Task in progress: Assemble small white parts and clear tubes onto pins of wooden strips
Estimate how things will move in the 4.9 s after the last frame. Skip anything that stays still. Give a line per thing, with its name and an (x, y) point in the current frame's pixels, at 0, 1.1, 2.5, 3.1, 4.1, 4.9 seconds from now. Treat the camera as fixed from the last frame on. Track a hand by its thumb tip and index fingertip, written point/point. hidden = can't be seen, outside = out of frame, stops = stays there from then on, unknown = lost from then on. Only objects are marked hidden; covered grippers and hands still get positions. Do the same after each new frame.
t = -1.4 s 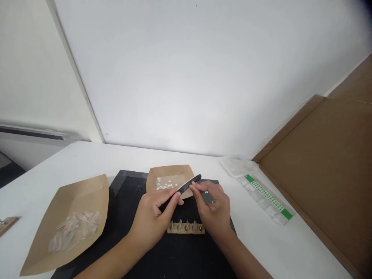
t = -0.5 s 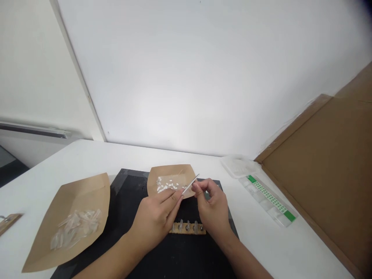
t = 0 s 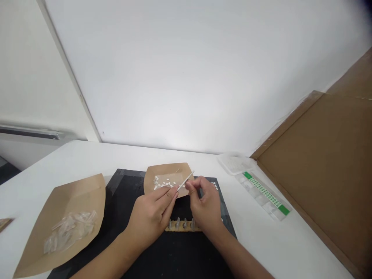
left hand: (174, 198)/(183, 187) (173, 196)/(180, 186) (176, 196)/(183, 190) (175, 198)/(182, 189) (174, 198)/(182, 190) (173, 196)/(179, 195)

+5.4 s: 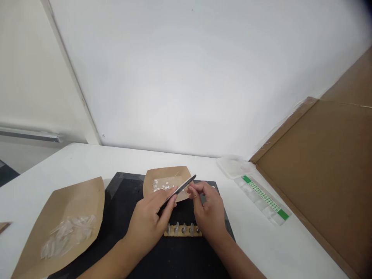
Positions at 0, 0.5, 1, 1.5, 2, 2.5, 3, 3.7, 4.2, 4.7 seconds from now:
black nail file: (176, 192) (171, 187) (133, 170) (138, 182) (137, 194) stops
small clear nail tip: (189, 185) (190, 186) (185, 191) (186, 190) (180, 196) (179, 199) (179, 200) (185, 197) stops
left hand: (173, 199)/(180, 191) (169, 194)/(172, 185) (134, 173)/(134, 171) (143, 180)/(136, 184) (174, 200)/(181, 194) (175, 200)/(180, 200) (176, 199)/(184, 202) (171, 195)/(178, 194) (162, 186)/(168, 183) (165, 188)/(165, 190)
right hand: (193, 186)/(190, 189) (192, 186)/(191, 189) (188, 191)/(187, 193) (190, 191)/(186, 191) (187, 198)/(182, 198) (185, 200)/(181, 202) (184, 199)/(179, 199) (189, 198)/(184, 196) (191, 196)/(187, 195) (191, 196)/(193, 200)

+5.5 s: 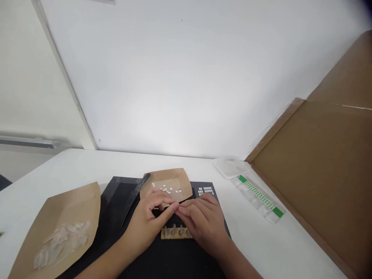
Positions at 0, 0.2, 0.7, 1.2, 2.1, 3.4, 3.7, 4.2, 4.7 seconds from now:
small clear nail tip: (178, 206) (179, 210) (182, 213) (187, 218) (194, 224) (195, 229) stops
left hand: (176, 204)/(177, 206) (178, 207)/(179, 209) (181, 211)/(181, 220) (177, 216)/(178, 221) (176, 217)/(178, 223) (176, 218)/(179, 224) (176, 218)/(178, 224) (176, 217)/(177, 223) (183, 240)/(180, 228)
right hand: (179, 207)/(183, 214) (178, 212)/(183, 216) (179, 221)/(182, 210) (197, 243)/(202, 228) (194, 241)/(198, 228) (196, 229)/(198, 232) (196, 229)/(200, 232) (200, 230)/(202, 233) (199, 232)/(200, 235)

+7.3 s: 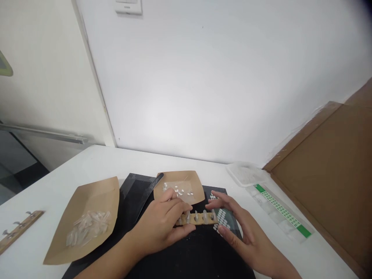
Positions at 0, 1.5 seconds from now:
wooden strip with pins and clear tips: (196, 219) (207, 216)
right hand: (220, 225)/(217, 193) (219, 220)/(214, 205)

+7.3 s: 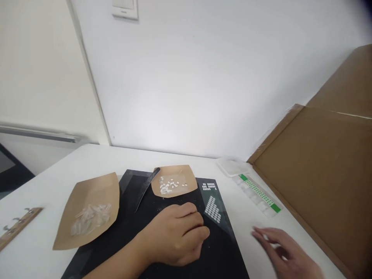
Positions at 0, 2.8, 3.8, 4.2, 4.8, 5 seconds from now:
wooden strip with metal pins: (17, 227) (17, 227) hidden hidden (170, 237) (170, 237)
small metal pin stand: (255, 231) hidden (39, 238) stops
right hand: (257, 234)/(259, 235) (198, 218)/(197, 203) (197, 221)/(193, 212) (203, 220)/(202, 213) (189, 236)/(183, 225) (186, 232)/(183, 228)

